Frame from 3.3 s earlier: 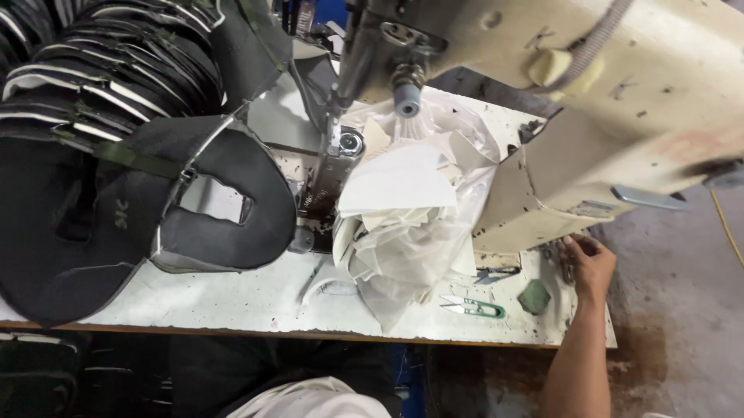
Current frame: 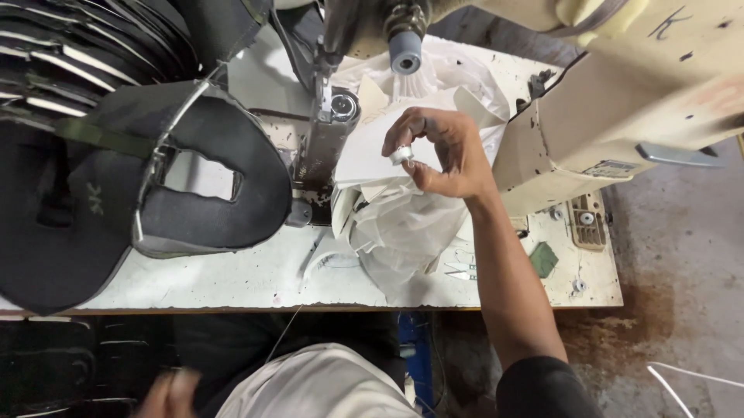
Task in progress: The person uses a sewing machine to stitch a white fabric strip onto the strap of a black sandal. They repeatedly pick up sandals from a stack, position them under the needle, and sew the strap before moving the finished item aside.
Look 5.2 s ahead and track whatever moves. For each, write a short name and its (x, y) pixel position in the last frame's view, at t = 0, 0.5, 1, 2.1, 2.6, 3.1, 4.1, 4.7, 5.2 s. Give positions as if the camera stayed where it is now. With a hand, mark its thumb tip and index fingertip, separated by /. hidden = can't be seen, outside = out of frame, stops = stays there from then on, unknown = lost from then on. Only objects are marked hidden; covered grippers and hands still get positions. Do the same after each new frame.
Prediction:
small metal bobbin with white thread: (401, 154) (428, 152) (414, 142) (388, 103) (388, 102) (376, 100) (347, 87) (347, 99) (347, 109)
left hand: (206, 341)/(220, 342) (302, 319)/(309, 322) (204, 366)/(215, 364) (310, 119)/(319, 136) (274, 126)/(287, 148) (227, 122)/(242, 146) (424, 181)/(418, 180) (433, 193)/(436, 196) (394, 272)/(392, 271)
right hand: (414, 165)/(406, 150) (429, 166)/(424, 150) (417, 155)/(412, 139) (392, 115)/(394, 94) (389, 114)/(391, 95) (382, 105)/(382, 92) (351, 82)/(354, 83) (339, 86)/(342, 60) (368, 117)/(365, 110)

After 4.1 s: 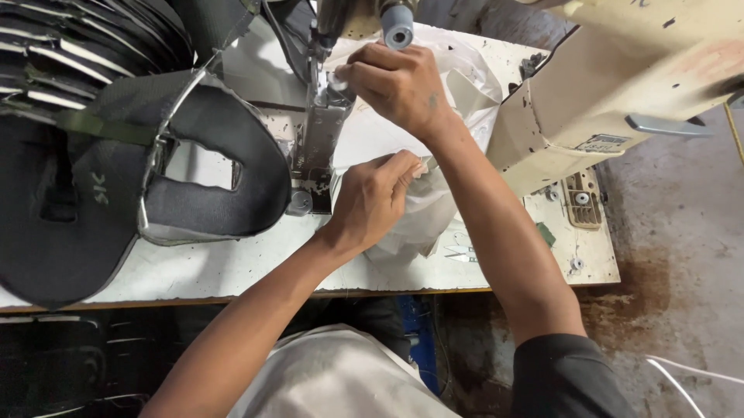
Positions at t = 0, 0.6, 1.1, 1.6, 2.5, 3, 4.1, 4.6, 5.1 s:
small metal bobbin with white thread: (338, 85) (335, 95) (331, 104) stops
left hand: (415, 172)/(410, 171) (425, 186)/(428, 189) (391, 261)/(388, 261) (311, 240)/(312, 242) (319, 114)/(327, 130) (313, 124)/(324, 138) (298, 333)/(296, 330) unknown
right hand: (342, 81)/(345, 82) (330, 85)/(333, 61) (360, 114)/(356, 108) (314, 153)/(301, 154) (351, 103)/(339, 81) (357, 189)/(354, 194) (306, 280)/(305, 301) (530, 262)/(533, 250) (533, 268)/(554, 238)

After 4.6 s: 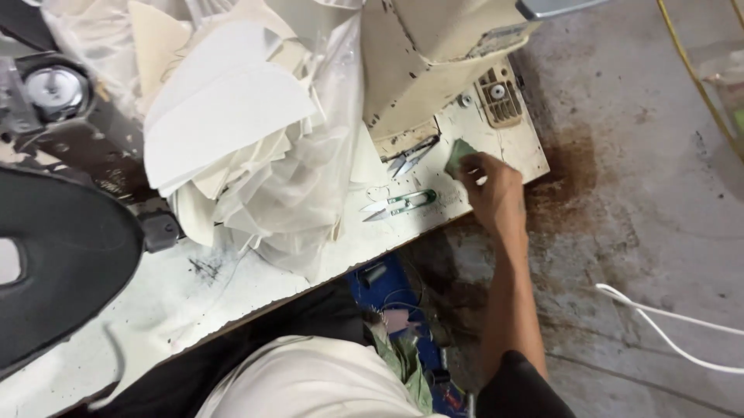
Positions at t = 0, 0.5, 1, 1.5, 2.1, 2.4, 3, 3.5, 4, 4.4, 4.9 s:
small green sponge: (462, 159) (472, 154) (347, 138) (76, 26) (84, 45) outside (88, 32) (66, 38) (46, 53) (31, 75) (63, 50)
right hand: (458, 178)/(459, 163) (466, 176)/(480, 136) (359, 140)/(366, 106) (128, 41)/outside (127, 53)/(143, 17) (105, 99)/(28, 39) (138, 53)/(139, 3) (119, 30)/(79, 6) (113, 43)/(42, 32) (88, 66)/(14, 62) (88, 42)/(34, 33)

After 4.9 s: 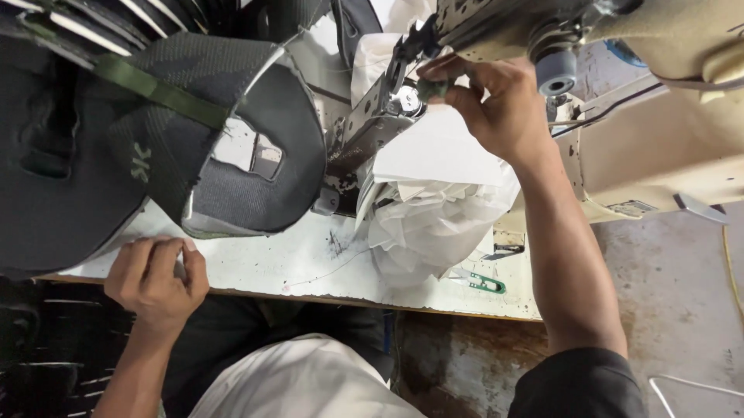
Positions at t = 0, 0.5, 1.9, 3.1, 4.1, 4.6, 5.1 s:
small green sponge: (431, 88) (432, 77) (439, 99) (545, 242) (531, 247) stops
metal bobbin cover: (325, 201) (325, 201) (325, 201) (325, 201) (325, 201) (376, 164) (456, 104)
left hand: (183, 242)/(177, 243) (183, 241)/(176, 243) (179, 242)/(174, 249) (151, 264)/(155, 269) (186, 237)/(178, 251) (195, 233)/(177, 243) (192, 234)/(169, 243)
right hand: (442, 91)/(426, 74) (438, 75)/(433, 71) (440, 92)/(449, 80) (543, 245)/(554, 235) (375, 246)/(370, 227) (332, 204)/(337, 172) (456, 116)/(459, 91)

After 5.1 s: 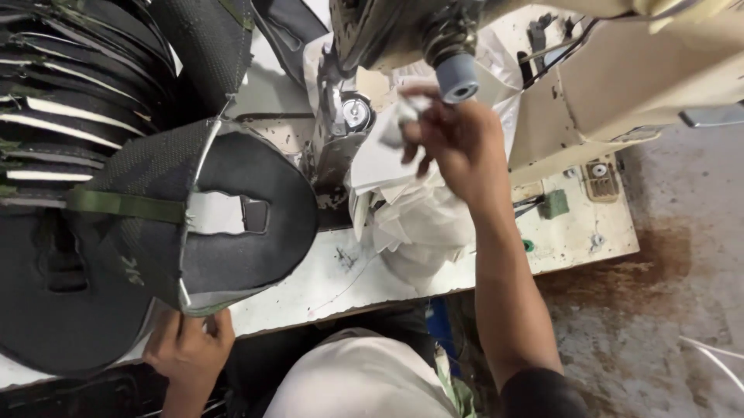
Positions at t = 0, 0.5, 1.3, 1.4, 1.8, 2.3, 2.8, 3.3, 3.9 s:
metal bobbin cover: (401, 118) (370, 111) (355, 110) stops
black shoe upper with green strap: (195, 215) (195, 215) (195, 215) (195, 215) (208, 203) (276, 234) (308, 191) (317, 195) (301, 176)
black shoe upper with green strap: (215, 49) (215, 49) (215, 49) (215, 49) (215, 49) (215, 49) (237, 88) (248, 96) (270, 87)
left hand: (217, 299)/(200, 313) (205, 301)/(194, 316) (114, 297)/(107, 300) (78, 253)/(53, 249) (141, 222)/(16, 192) (274, 234)/(250, 191) (314, 185)/(291, 141) (319, 160)/(299, 125) (310, 159)/(286, 112)
right hand: (407, 128)/(404, 99) (377, 103)/(366, 86) (375, 132)/(379, 96) (343, 170)/(339, 150) (226, 217)/(235, 217) (327, 258)/(302, 180) (359, 217)/(338, 135) (358, 202)/(356, 145) (344, 199)/(363, 168)

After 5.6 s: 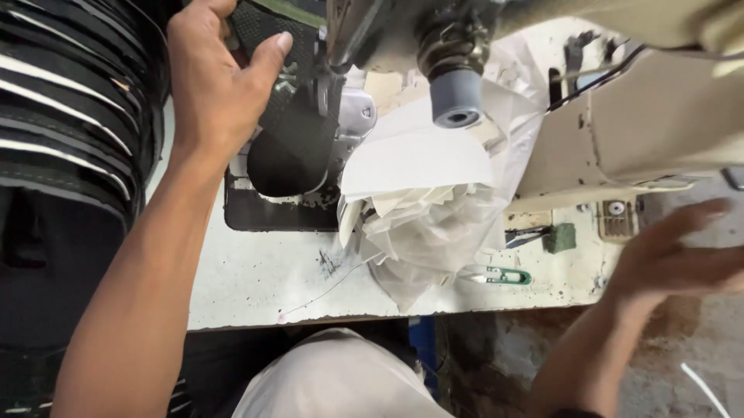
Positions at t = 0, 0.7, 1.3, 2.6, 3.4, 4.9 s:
black shoe upper with green strap: (291, 81) (280, 89) (308, 88) stops
black shoe upper with green strap: hidden hidden outside (42, 319) (159, 292) (334, 197)
white half-round fabric piece: (416, 157) (416, 157) (407, 158) (504, 126) (404, 247) hidden
left hand: (287, 41)/(270, 3) (246, 26)/(266, 31) (54, 243)/outside outside/(150, 412) (168, 322)/(137, 314) (333, 160)/(324, 119)
right hand: (721, 209)/outside (427, 201)/(407, 164) (463, 188)/(428, 173) (509, 151)/(516, 121) (402, 263)/(404, 247) (378, 242)/(373, 181)

